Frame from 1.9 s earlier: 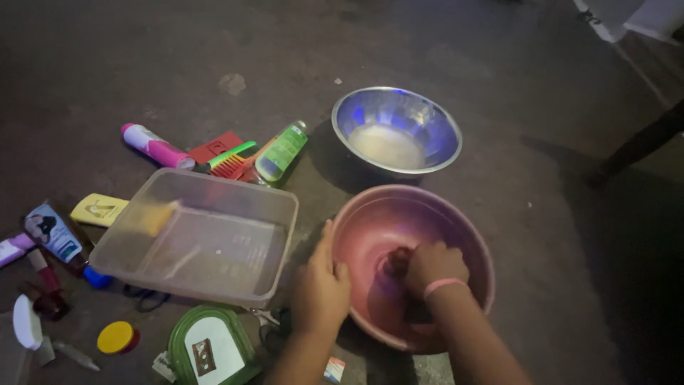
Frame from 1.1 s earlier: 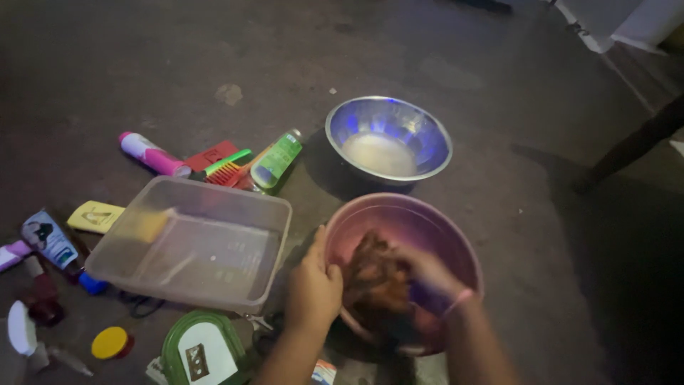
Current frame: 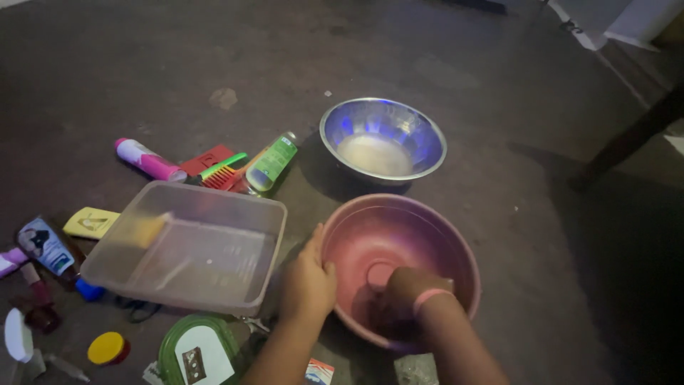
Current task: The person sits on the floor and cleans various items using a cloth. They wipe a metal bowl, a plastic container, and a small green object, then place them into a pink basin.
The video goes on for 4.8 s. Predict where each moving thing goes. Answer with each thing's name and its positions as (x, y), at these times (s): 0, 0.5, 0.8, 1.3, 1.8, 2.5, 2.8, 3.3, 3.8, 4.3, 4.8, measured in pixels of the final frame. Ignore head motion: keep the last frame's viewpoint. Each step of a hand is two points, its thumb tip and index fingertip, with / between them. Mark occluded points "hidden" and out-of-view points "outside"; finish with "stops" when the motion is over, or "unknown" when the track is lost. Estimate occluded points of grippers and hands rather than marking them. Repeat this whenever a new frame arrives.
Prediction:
pink plastic basin: (399, 273) (400, 273) (399, 274) (398, 268) (397, 270) (395, 269) (386, 260) (386, 253) (385, 258) (378, 264) (391, 246)
orange and black cloth: (389, 308) (382, 296) (364, 310) (373, 263) (361, 302) (367, 301) (349, 284) (393, 317) (393, 323) (333, 335) (363, 313)
left hand: (330, 264)/(317, 223) (327, 260)/(318, 223) (326, 262)/(318, 227) (324, 260)/(314, 226) (325, 264)/(313, 226) (321, 260)/(309, 225) (316, 258)/(305, 224) (322, 247)/(302, 213) (317, 252)/(303, 220) (305, 258)/(294, 219) (344, 274)/(305, 234)
right hand: (377, 292)/(387, 289) (370, 276)/(388, 267) (352, 307)/(353, 303) (374, 258)/(408, 223) (363, 311)/(356, 300) (356, 301)/(357, 286) (343, 322)/(341, 283) (406, 329)/(387, 306) (413, 337)/(398, 322) (369, 348)/(349, 319) (372, 334)/(364, 308)

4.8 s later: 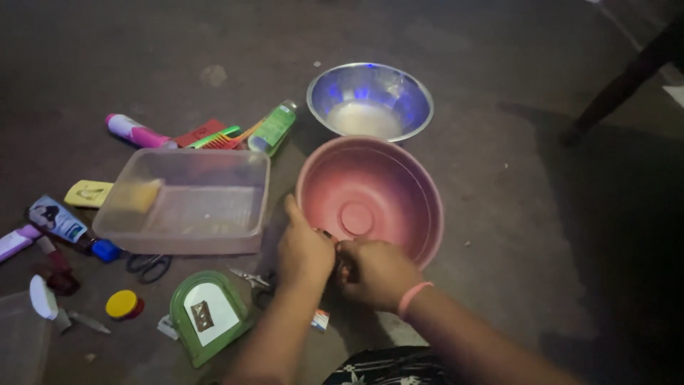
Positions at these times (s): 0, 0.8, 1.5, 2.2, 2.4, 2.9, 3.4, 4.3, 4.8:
pink plastic basin: (369, 207) (353, 230) (350, 222) (380, 223) (384, 210) (356, 229) (337, 220) (344, 211) (362, 168)
orange and black cloth: (342, 265) (369, 285) (425, 246) (514, 237) (524, 209) (349, 163) (378, 157) (401, 240) (456, 177)
left hand: (325, 235)/(288, 201) (289, 232)/(269, 193) (284, 226)/(270, 196) (380, 286)/(384, 275) (383, 214)/(377, 200) (328, 193)/(329, 187) (317, 171)/(311, 180) (281, 188)/(293, 200) (296, 150)/(298, 114)
right hand: (351, 283)/(344, 261) (377, 300)/(349, 282) (425, 248)/(407, 238) (574, 224)/(527, 215) (588, 196)/(529, 172) (365, 154)/(371, 126) (396, 147)/(401, 148) (410, 211)/(391, 215) (459, 164)/(451, 157)

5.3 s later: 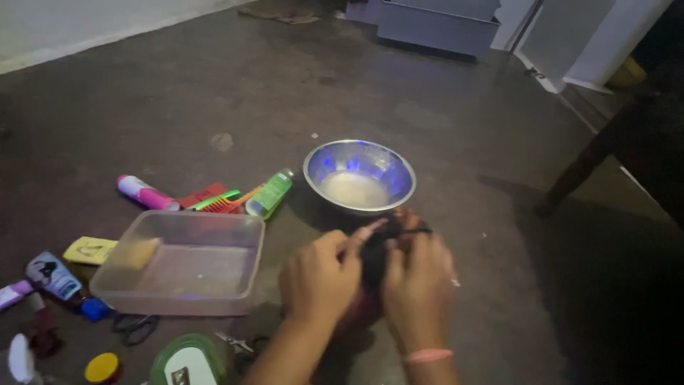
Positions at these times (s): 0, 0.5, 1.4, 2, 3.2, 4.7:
pink plastic basin: (370, 283) (353, 294) (330, 293) (336, 289) (329, 279) (346, 259)
orange and black cloth: (385, 244) (418, 269) (392, 272) (368, 234) (365, 226) (403, 296)
left hand: (360, 233)/(347, 251) (310, 265)/(295, 290) (381, 314)/(391, 277) (321, 248)/(308, 276) (276, 236)/(275, 262) (299, 246)/(294, 267)
right hand: (394, 247)/(407, 229) (427, 252)/(414, 256) (393, 242)/(387, 234) (376, 223)/(381, 222) (382, 227)/(383, 214) (418, 269)/(414, 281)

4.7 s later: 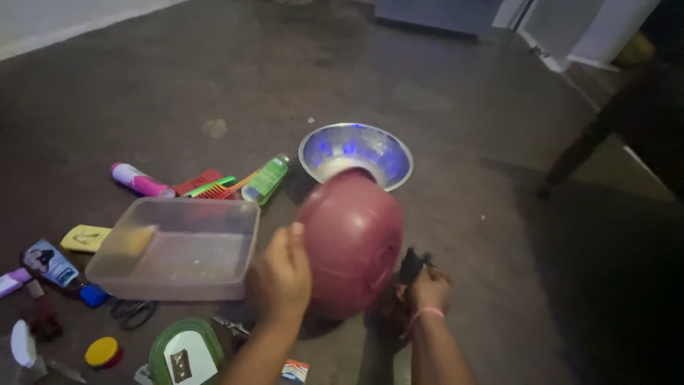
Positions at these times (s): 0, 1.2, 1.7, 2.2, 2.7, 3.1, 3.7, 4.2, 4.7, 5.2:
pink plastic basin: (348, 244) (378, 302) (370, 283) (357, 292) (355, 291) (354, 275) (336, 297) (338, 268) (351, 264) (345, 260)
orange and black cloth: (408, 280) (350, 223) (442, 235) (364, 227) (425, 235) (414, 208) (377, 222) (381, 283) (356, 248) (324, 281)
left hand: (300, 231)/(296, 253) (321, 281)/(323, 254) (325, 272)/(311, 237) (333, 236)/(323, 229) (326, 250)/(314, 241) (321, 245)/(315, 236) (318, 237)/(309, 231) (298, 221)/(290, 221) (319, 226)/(315, 220) (320, 219)/(307, 226)
right hand: (423, 253)/(419, 265) (344, 220)/(346, 205) (439, 222)/(448, 220) (353, 220)/(355, 206) (408, 241)/(417, 213) (402, 219)/(410, 200) (378, 225)/(381, 210) (391, 269)/(407, 247) (350, 264)/(351, 232) (323, 260)/(314, 248)

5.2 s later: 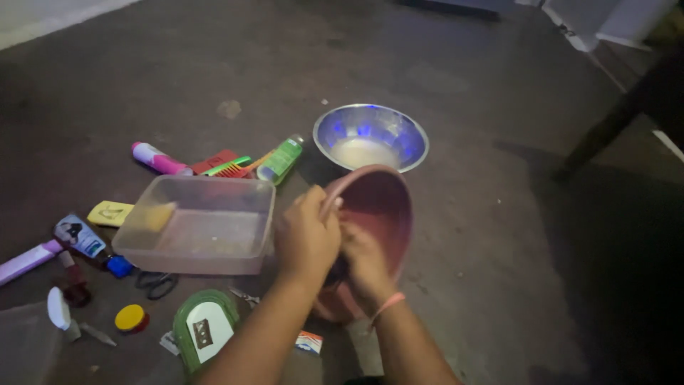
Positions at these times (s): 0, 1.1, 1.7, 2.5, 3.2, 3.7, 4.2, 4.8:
pink plastic basin: (366, 241) (357, 243) (344, 234) (352, 232) stops
orange and black cloth: (342, 262) (338, 278) (381, 218) (290, 215) (256, 213) (280, 212) (282, 199) (274, 208)
left hand: (341, 200)/(328, 207) (295, 216)/(297, 236) (312, 250)/(293, 252) (119, 243)/(97, 233) (129, 243)/(102, 231) (133, 262)/(107, 250) (159, 305)/(120, 232) (170, 276)/(159, 230)
right hand: (341, 241)/(332, 229) (331, 272)/(341, 264) (413, 197)/(381, 184) (313, 198)/(298, 185) (265, 216)/(269, 185) (291, 194)/(293, 179) (294, 194)/(298, 179) (283, 201)/(285, 171)

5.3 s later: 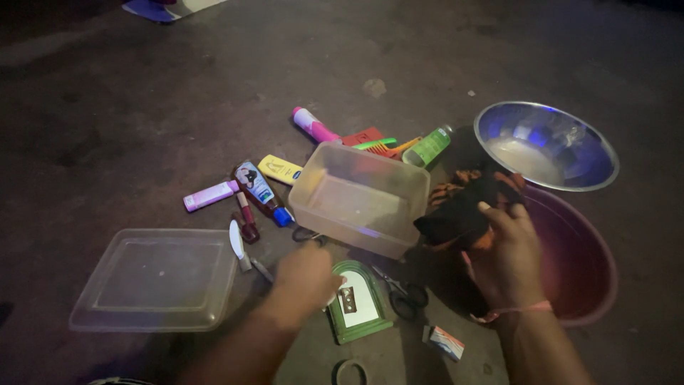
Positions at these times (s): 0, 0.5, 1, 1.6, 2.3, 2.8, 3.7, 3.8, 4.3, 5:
orange and black cloth: (467, 210) (461, 214) (462, 213) (457, 228) (407, 223) (390, 222) (420, 243) (420, 245) (393, 236) (369, 215)
small green-framed mirror: (357, 303) (355, 300) (351, 243) (331, 250) (383, 240) (381, 255) hidden hidden hidden (402, 187)
left hand: (341, 281)/(322, 271) (327, 290)/(317, 283) (343, 254)/(330, 237) (334, 257)/(326, 230) (370, 213)/(398, 205) (384, 234)/(411, 221) (419, 253)/(439, 248) (425, 256)/(445, 250) (413, 241)/(435, 235) (357, 200)/(390, 188)
right hand: (484, 207)/(488, 176) (479, 207)/(477, 182) (479, 209)/(479, 185) (471, 221)/(477, 190) (404, 245)/(407, 198) (409, 233)/(396, 189) (448, 235)/(427, 221) (454, 235)/(428, 224) (410, 248)/(398, 211) (385, 229)/(380, 187)

